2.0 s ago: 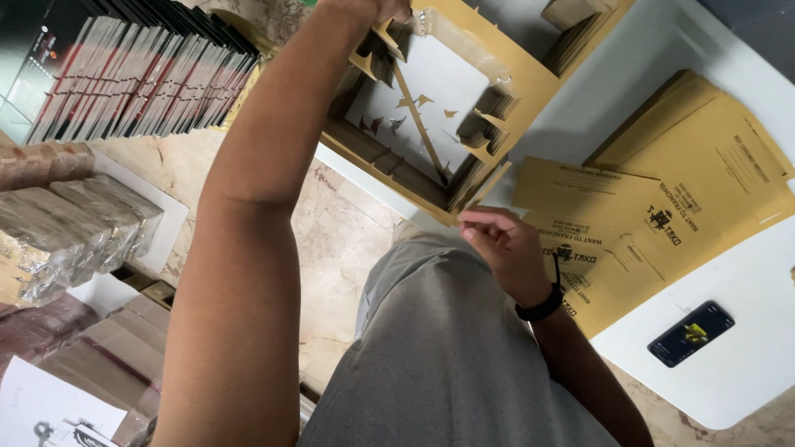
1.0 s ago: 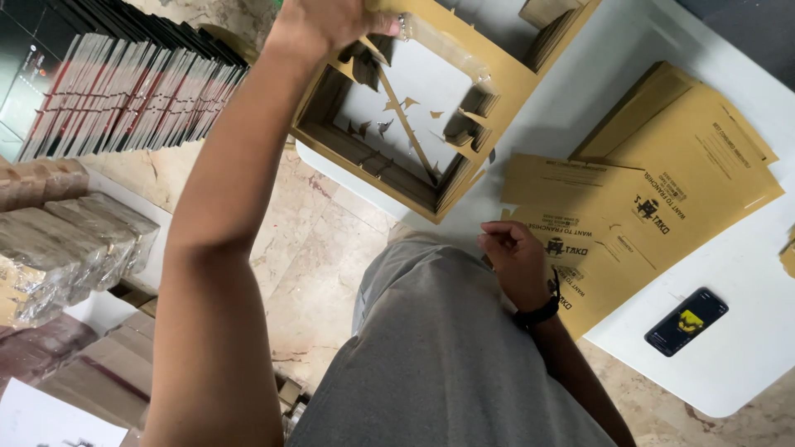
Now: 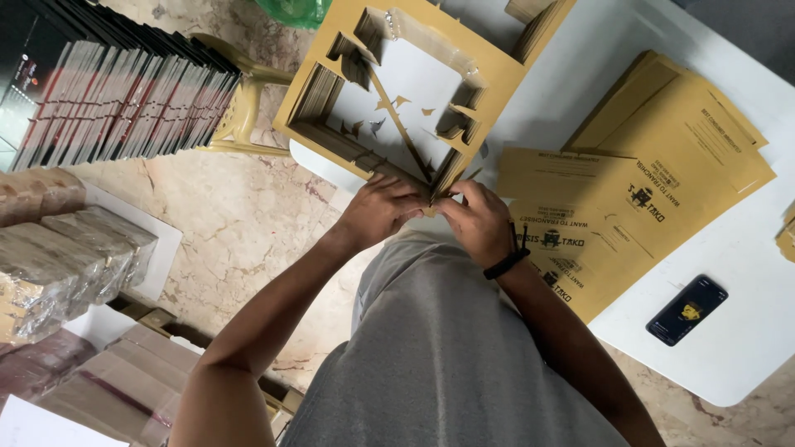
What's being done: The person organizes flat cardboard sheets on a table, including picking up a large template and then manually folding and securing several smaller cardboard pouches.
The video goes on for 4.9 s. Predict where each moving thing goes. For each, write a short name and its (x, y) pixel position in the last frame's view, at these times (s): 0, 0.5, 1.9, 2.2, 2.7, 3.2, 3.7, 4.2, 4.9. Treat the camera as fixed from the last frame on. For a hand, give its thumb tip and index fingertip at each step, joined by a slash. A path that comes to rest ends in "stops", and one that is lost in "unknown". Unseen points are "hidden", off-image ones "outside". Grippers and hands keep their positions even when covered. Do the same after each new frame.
stack of cut-out cardboard frames: (462, 40) (462, 40) (462, 40) (462, 40) (462, 40) (462, 40) (462, 40) (462, 40) (437, 26)
thin silver cutter blade: (470, 178) (480, 187) (515, 184) (437, 136) (307, 56) (314, 62) (324, 38) (402, 124) (409, 118)
long narrow cardboard strip: hidden (355, 167) (346, 174) (352, 172) (351, 178) (293, 228) (282, 256) (353, 145) hidden
left hand: (430, 212)/(428, 207) (428, 212)/(421, 210) (257, 135)/(257, 137) (278, 120)/(284, 140) (285, 127)/(291, 145) (281, 143)/(284, 146) (254, 194)/(254, 202) (284, 111)/(279, 130) (372, 38)/outside
right hand: (440, 200)/(440, 206) (449, 217)/(448, 217) (468, 222)/(478, 211) (366, 148)/(362, 143) (292, 111)/(273, 111) (305, 111)/(283, 110) (307, 93)/(286, 99) (404, 124)/(390, 109) (463, 86)/(499, 31)

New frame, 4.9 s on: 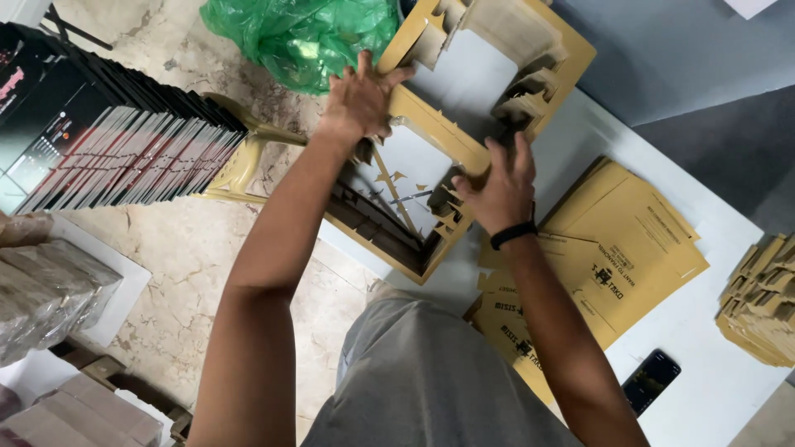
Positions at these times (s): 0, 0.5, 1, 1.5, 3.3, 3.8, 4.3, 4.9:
stack of printed kraft cardboard sheets: (594, 271) (594, 271) (594, 271) (594, 271) (589, 288) (571, 274) stops
left hand: (386, 137)/(409, 71) (378, 110)/(391, 79) (375, 111)/(386, 84) (426, 161)/(429, 96) (526, 336)/(518, 307) (506, 337)/(493, 301) (496, 328)/(483, 303) (513, 350)/(496, 342)
right hand: (459, 182)/(490, 143) (468, 171)/(487, 144) (469, 169)/(488, 155) (569, 207)/(589, 189) unknown

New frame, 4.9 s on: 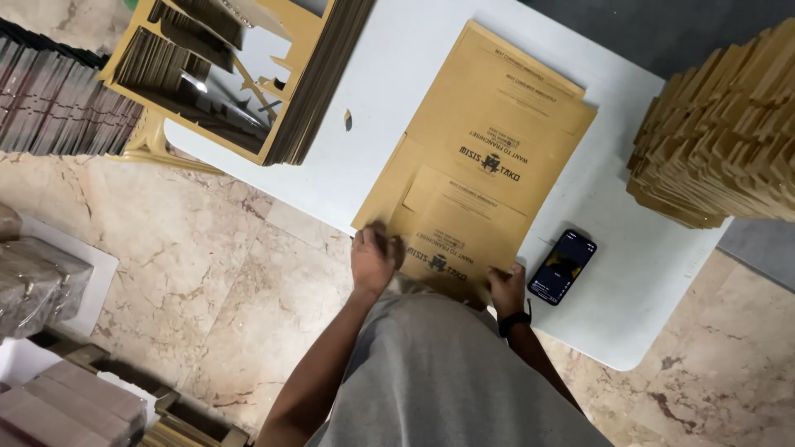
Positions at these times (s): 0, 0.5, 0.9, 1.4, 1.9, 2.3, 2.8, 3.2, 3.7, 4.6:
stack of printed kraft cardboard sheets: (478, 174) (469, 174) (473, 177) (482, 176) (473, 162) (470, 158) (467, 154) (469, 153) (472, 150) (476, 150)
left hand: (396, 240)/(380, 236) (393, 250)/(393, 231) (396, 231)/(384, 220) (394, 232)/(396, 201) (386, 207)/(381, 187) (380, 206)/(374, 186) (365, 247)/(362, 207) (355, 235)/(358, 212) (360, 224)/(362, 207) (388, 205)/(383, 204)
right hand: (483, 262)/(506, 259) (480, 268)/(499, 264) (493, 253)/(498, 250) (508, 250)/(515, 243) (484, 225)/(503, 228) (478, 234)/(489, 247) (456, 279)/(475, 268) (445, 285)/(477, 264) (450, 291)/(471, 271) (482, 268)/(480, 269)

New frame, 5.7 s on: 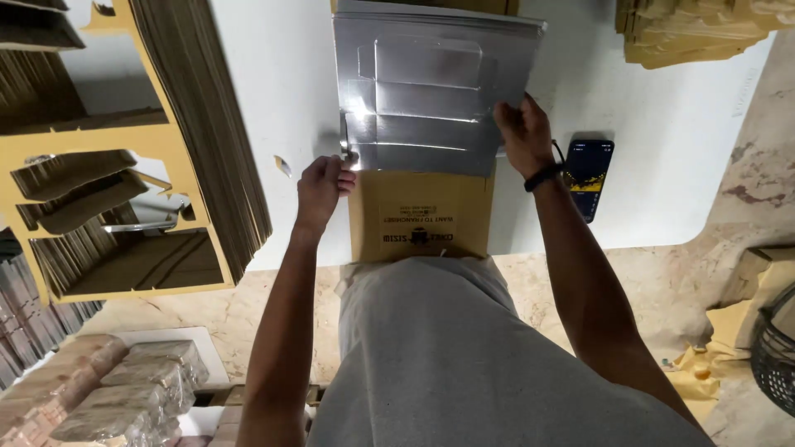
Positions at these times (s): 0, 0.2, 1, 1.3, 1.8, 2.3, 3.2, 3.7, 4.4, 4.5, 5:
stack of printed kraft cardboard sheets: (429, 118) (423, 115) (421, 136) (419, 136) (417, 138) (418, 138) (425, 140) (424, 138) (418, 129) (417, 125) (420, 134)
left hand: (335, 157)/(347, 167) (309, 166)/(344, 179) (376, 271)/(349, 224) (362, 273)/(349, 232) (371, 256)/(350, 241) (361, 267)/(351, 244) (367, 243)/(357, 229) (361, 247)/(350, 229) (310, 109)/(343, 111) (311, 103)/(332, 93) (368, 257)/(350, 225)
right hand: (495, 109)/(504, 120) (506, 158)/(505, 162) (469, 266)/(495, 211) (467, 270)/(463, 226) (466, 269)/(468, 226) (468, 268)/(471, 225) (474, 277)/(488, 223) (509, 246)/(513, 210) (510, 105)/(514, 111) (512, 100)/(518, 108) (496, 261)/(500, 228)

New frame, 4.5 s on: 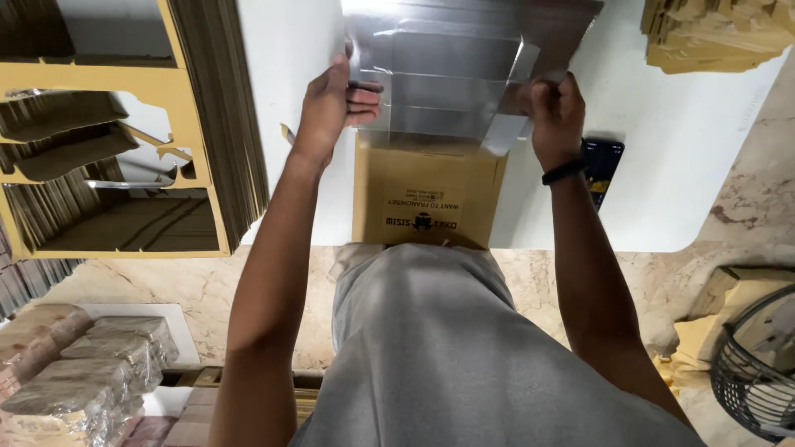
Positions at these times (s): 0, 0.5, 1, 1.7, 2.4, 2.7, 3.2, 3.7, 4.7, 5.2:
stack of printed kraft cardboard sheets: (441, 99) (437, 113) (433, 121) (435, 109) (436, 109) (431, 107) (435, 102) (433, 104) (431, 105) (430, 99)
left hand: (337, 60)/(356, 55) (372, 235)/(355, 201) (376, 247)/(355, 210) (357, 197)/(350, 194) (360, 193)/(352, 185) (368, 184)/(356, 184) (374, 185)/(369, 196) (365, 201)/(356, 207) (381, 211)/(359, 188) (362, 182)/(342, 182)
right hand: (539, 84)/(542, 94) (499, 251)/(505, 219) (474, 263)/(478, 220) (359, 178)/(372, 188) (362, 203)/(383, 218) (373, 200)/(383, 213) (386, 188)/(387, 201) (380, 214)/(392, 218) (391, 214)/(393, 216) (372, 212)/(394, 223)

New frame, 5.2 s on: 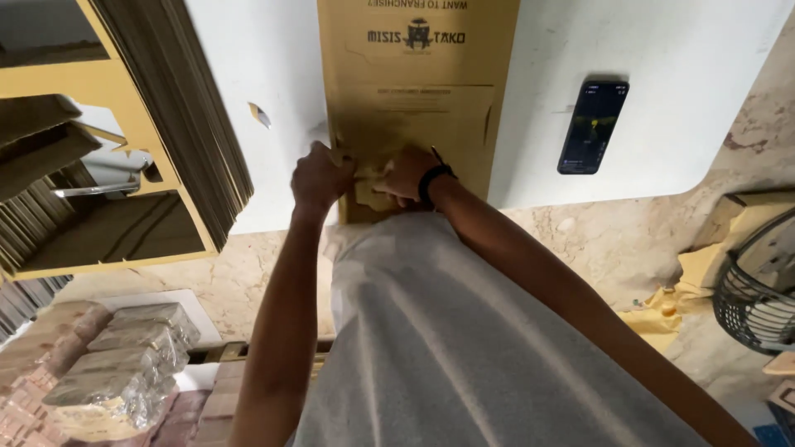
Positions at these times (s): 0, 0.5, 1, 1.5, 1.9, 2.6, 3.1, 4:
stack of printed kraft cardboard sheets: (416, 60) (421, 65) (421, 65) (425, 66) (419, 64) (416, 71) (423, 78) (418, 83)
left hand: (353, 162)/(332, 163) (366, 173)/(352, 187) (364, 172)/(350, 182) (381, 163)/(368, 183) (377, 167)/(354, 161) (373, 172)/(359, 169) (390, 205)/(356, 195) (461, 168)/(428, 115)
right hand: (367, 192)/(392, 201) (375, 172)/(391, 192) (371, 174)/(393, 190) (384, 178)/(394, 187) (391, 171)/(395, 182) (386, 181)/(395, 184) (430, 170)/(438, 183) (473, 178)/(480, 185)

